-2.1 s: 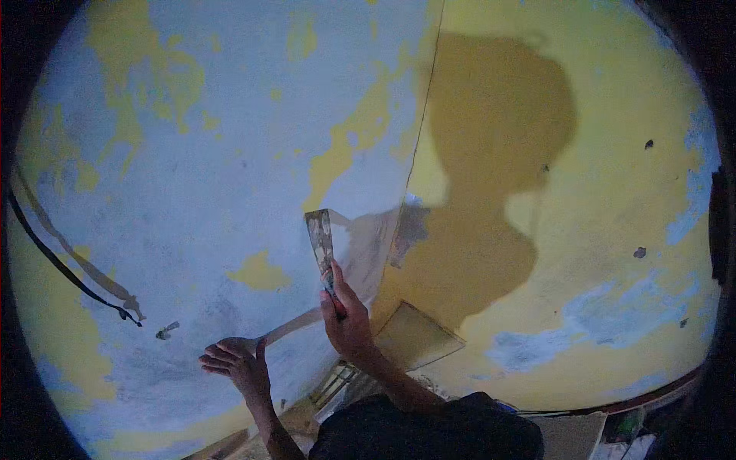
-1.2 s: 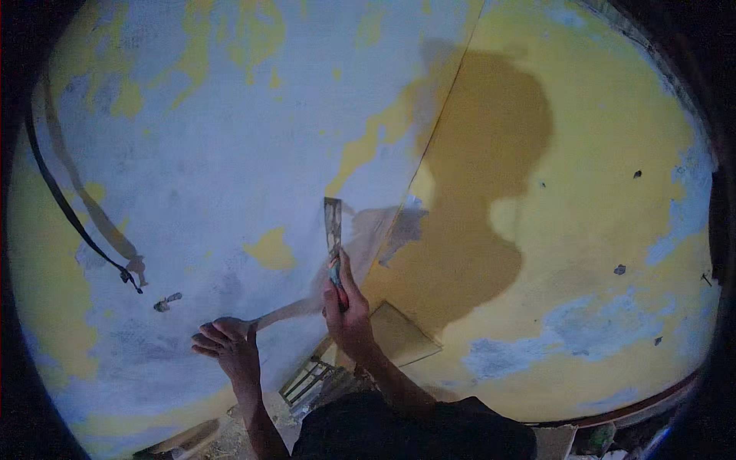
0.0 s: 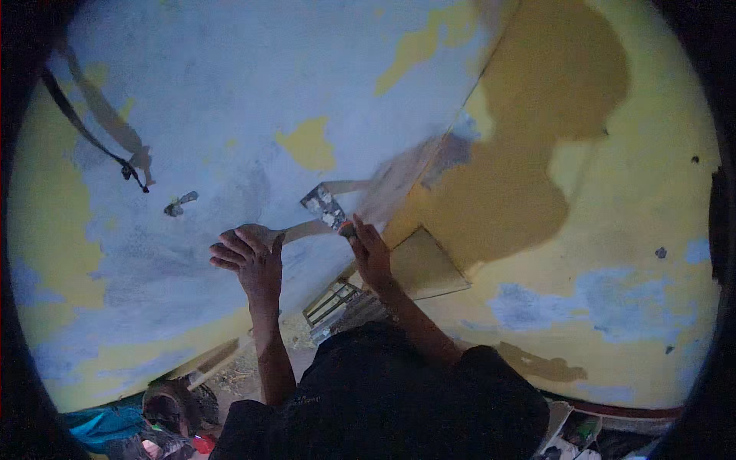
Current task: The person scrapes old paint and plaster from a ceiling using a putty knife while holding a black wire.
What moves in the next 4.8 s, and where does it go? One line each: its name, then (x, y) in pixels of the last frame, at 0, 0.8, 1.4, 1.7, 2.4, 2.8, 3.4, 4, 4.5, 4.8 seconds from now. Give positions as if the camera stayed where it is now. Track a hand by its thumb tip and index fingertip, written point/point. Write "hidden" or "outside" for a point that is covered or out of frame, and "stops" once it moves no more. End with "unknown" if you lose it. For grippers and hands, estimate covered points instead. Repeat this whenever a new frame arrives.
metal putty knife with grey and orange handle: (336, 219) (340, 215) (344, 213) (346, 210) (354, 200) (368, 234) (345, 148) (347, 160) (333, 151) (263, 168)
left hand: (280, 238)/(235, 231) (268, 251)/(221, 248) (267, 254)/(224, 250) (263, 252)/(219, 248) (247, 252)/(203, 247) (247, 250)/(205, 247) (261, 250)/(218, 247) (263, 252)/(223, 247) (265, 252)/(227, 244) (265, 249)/(227, 241)
right hand: (351, 240)/(354, 216) (344, 234)/(350, 211) (354, 233)/(356, 211) (365, 229)/(365, 206) (367, 215)/(373, 203) (389, 239)/(397, 222) (391, 150)/(400, 130) (398, 170)/(400, 147) (374, 156)/(385, 129) (277, 165)/(268, 116)

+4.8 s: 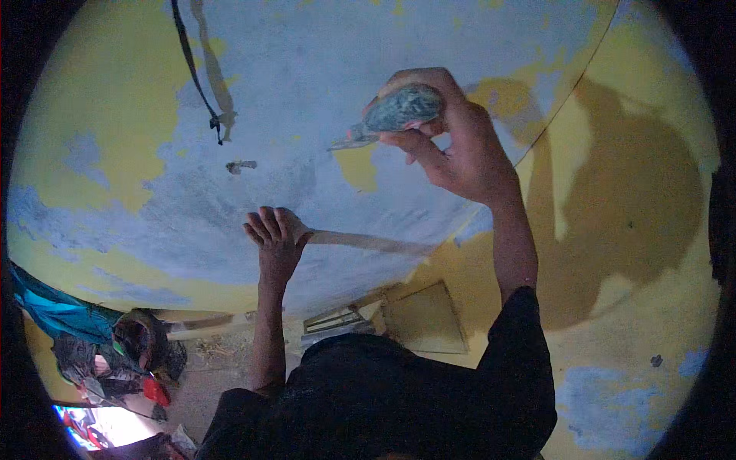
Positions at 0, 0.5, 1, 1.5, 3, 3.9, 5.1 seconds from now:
metal putty knife with grey and orange handle: (374, 127) (382, 108) (375, 122) (400, 154) (341, 226) (311, 162) outside
black wire: (191, 67) (191, 67) (191, 67) (191, 67) (114, 46) (135, 50) (121, 76)
left hand: (307, 235)/(273, 210) (310, 234)/(276, 208) (315, 236)/(284, 210) (268, 234)/(246, 217) (106, 169)/(143, 215) (135, 153)/(154, 182) (125, 217)/(147, 255)
right hand: (390, 129)/(400, 78) (393, 118)/(404, 65) (395, 116)/(401, 70) (456, 173)/(452, 163) (392, 241)/(370, 229) (322, 201)/(325, 157) (185, 32)/outside

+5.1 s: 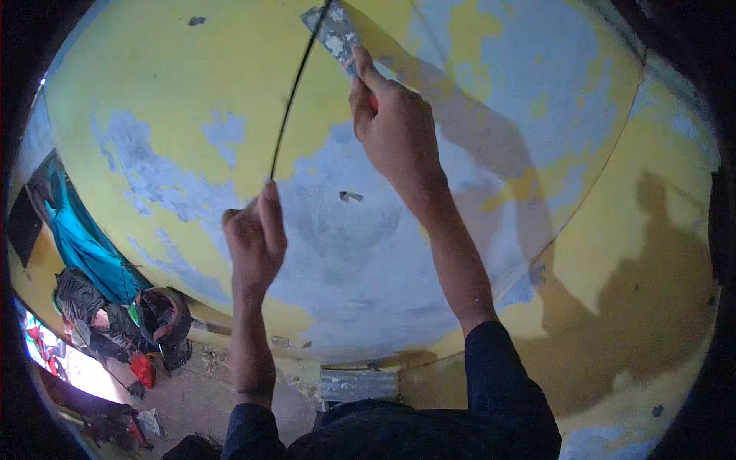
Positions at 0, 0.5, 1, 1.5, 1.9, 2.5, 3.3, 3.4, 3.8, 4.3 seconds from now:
metal putty knife with grey and orange handle: (352, 62) (313, 3) (428, 161) (365, 57) outside (312, 0) (458, 107) (444, 91) (340, 1) (406, 62)
black wire: (293, 92) (309, 66) (315, 75) (308, 81) (306, 65) (294, 60) (298, 65) (299, 73) (319, 62) (310, 57)
left hand: (269, 189)/(269, 225) (276, 182)/(274, 224) (297, 182)/(292, 229) (287, 188)/(288, 238) (277, 190)/(282, 245) (254, 185)/(259, 238) (256, 183)/(261, 237) (263, 186)/(267, 240) (278, 190)/(287, 249) (271, 185)/(277, 242)
right hand: (354, 88)/(359, 53) (328, 32)/(329, 13) (436, 194)/(439, 155) (379, 88)/(380, 59) (326, 18)/(341, 22) (327, 23)/(324, 1) (469, 135)/(471, 103) (461, 117)/(460, 84) (354, 22)/(362, 16) (426, 87)/(424, 54)

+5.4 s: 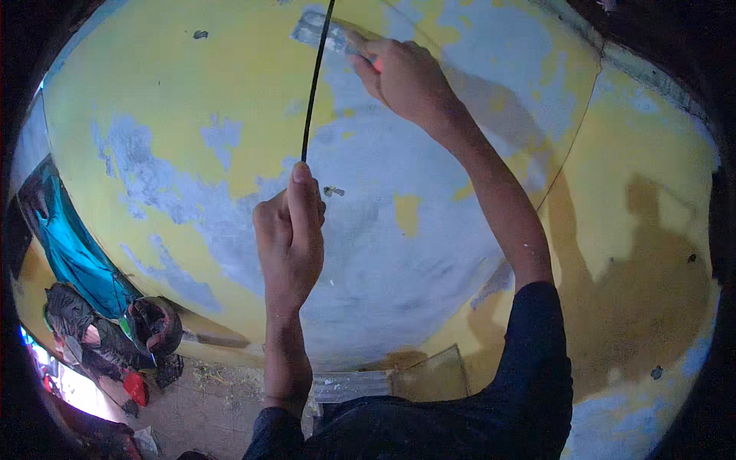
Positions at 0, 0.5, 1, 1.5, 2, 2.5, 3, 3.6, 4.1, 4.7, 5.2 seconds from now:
metal putty knife with grey and orange handle: (345, 44) (350, 56) (378, 95) (329, 9) (362, 54) (313, 36) outside (312, 87) (531, 62) outside outside
black wire: (314, 78) (294, 74) (273, 76) (298, 62) (304, 52) (315, 51) (313, 44) (302, 50) (304, 63) (311, 69) (313, 70)
left hand: (293, 166)/(295, 223) (261, 166)/(270, 216) (231, 152)/(237, 212) (273, 151)/(273, 212) (272, 150)/(275, 216) (307, 144)/(307, 211) (302, 136)/(302, 205) (294, 168)/(290, 178) (277, 173)/(277, 218) (288, 175)/(282, 218) (290, 174)/(295, 216)
right hand: (351, 60)/(360, 52) (361, 78)/(361, 60) (388, 119)/(388, 93) (335, 25)/(344, 24) (366, 74)/(373, 55) (318, 53)/(327, 49) (260, 6)/outside (325, 104)/(329, 84) (539, 72)/(545, 73) (507, 6)/(514, 9) outside

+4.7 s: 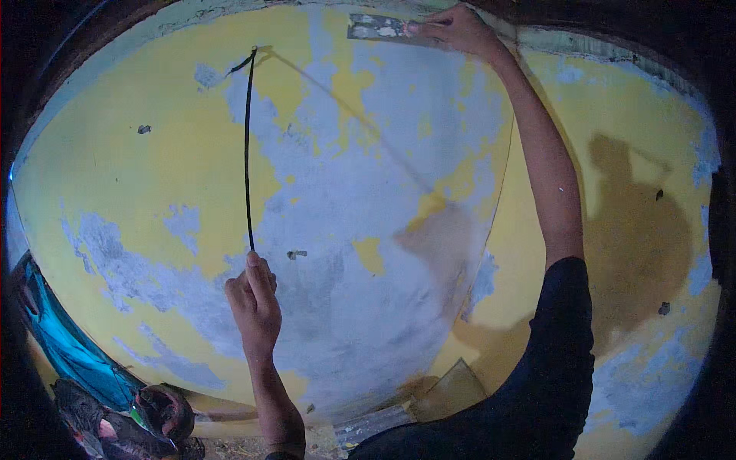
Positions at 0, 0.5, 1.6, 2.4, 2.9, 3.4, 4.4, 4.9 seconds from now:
metal putty knife with grey and orange handle: (400, 29) (230, 37) (258, 37) (148, 123) (326, 76) (331, 237) (281, 199) (261, 180)
black wire: (247, 149) (249, 150) (266, 141) (246, 161) (242, 148) (201, 184) (298, 265) (254, 225)
left hand: (251, 254)/(256, 293) (252, 253)/(267, 289) (287, 239)/(302, 280) (250, 244)/(267, 286) (249, 242)/(266, 282) (184, 233)/(193, 280) (301, 321)/(301, 349) (237, 291)/(260, 332)
right hand: (416, 31)/(424, 30) (244, 27)/(276, 21) (272, 22)/(296, 15) (151, 114)/(157, 96) (340, 106)/(340, 83) (341, 262)/(341, 232) (291, 219)/(288, 190) (275, 211)/(274, 181)

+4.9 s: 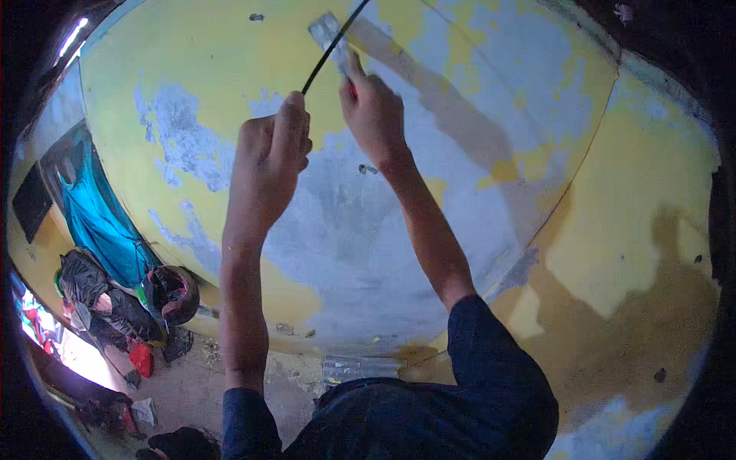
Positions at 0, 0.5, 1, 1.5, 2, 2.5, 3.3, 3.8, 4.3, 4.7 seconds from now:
metal putty knife with grey and orange handle: (343, 59) (378, 174) (372, 154) (363, 131) (333, 36) (359, 83) (362, 81) (334, 14) (343, 74) (363, 134)
black wire: (333, 45) (340, 47) (343, 69) (346, 90) (349, 52) (340, 30) (347, 47) (342, 33) (336, 29) (342, 38)
left hand: (295, 95)/(296, 152) (317, 80)/(306, 137) unknown
right hand: (348, 88)/(354, 63) (380, 200)/(390, 172) (370, 179)/(382, 154) (364, 157)/(377, 133) (328, 61)/(341, 42) (363, 106)/(374, 78) (364, 104)/(375, 82) (330, 33)/(337, 32) (344, 102)/(356, 74) (355, 165)/(367, 139)

